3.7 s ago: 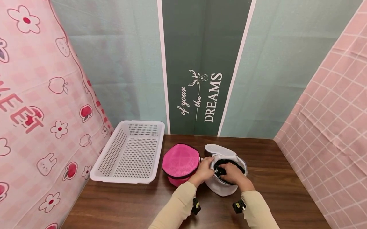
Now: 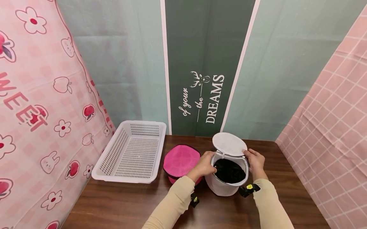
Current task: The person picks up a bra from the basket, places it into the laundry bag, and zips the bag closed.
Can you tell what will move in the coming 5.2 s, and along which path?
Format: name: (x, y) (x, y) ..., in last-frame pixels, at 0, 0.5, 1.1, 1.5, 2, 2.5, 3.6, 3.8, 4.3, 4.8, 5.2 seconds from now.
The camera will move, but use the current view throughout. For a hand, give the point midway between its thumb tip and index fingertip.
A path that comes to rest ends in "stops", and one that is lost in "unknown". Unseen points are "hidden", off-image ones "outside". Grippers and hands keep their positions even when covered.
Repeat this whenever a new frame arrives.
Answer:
left hand: (220, 164) (218, 167) (217, 166) (216, 164) (216, 162) (215, 161) (215, 160) (215, 159) (214, 159) (214, 159) (219, 156)
right hand: (251, 150) (253, 151) (254, 151) (254, 153) (253, 158) (254, 163) (254, 163) (251, 159) (245, 161) (249, 162) (249, 160)

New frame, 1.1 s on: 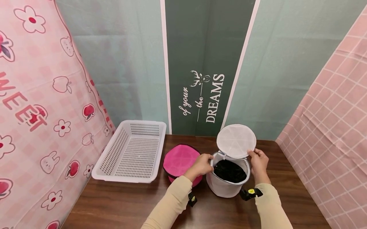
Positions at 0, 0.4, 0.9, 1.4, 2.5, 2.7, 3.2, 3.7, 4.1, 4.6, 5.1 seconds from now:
left hand: (217, 166) (216, 164) (216, 162) (215, 160) (215, 159) (215, 159) (214, 159) (214, 159) (220, 156) (228, 152) (232, 157)
right hand: (255, 151) (255, 153) (254, 158) (254, 162) (254, 163) (251, 158) (245, 160) (250, 161) (249, 160) (248, 160) (242, 162)

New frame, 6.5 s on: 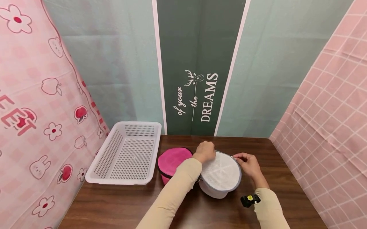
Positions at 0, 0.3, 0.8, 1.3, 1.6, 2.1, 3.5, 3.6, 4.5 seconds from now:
white mesh laundry bag: (220, 174) (220, 173) (220, 169) stops
left hand: (216, 154) (211, 153) (208, 153) (205, 152) (212, 147) (223, 147) (207, 150) (206, 150) (205, 157)

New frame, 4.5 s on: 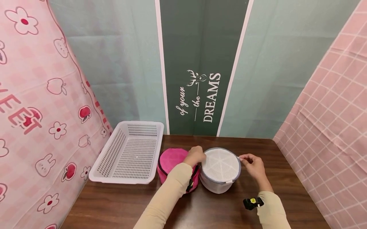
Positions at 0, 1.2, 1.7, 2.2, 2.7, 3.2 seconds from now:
left hand: (207, 157) (229, 152) (222, 150) (219, 150) (213, 150) (211, 151)

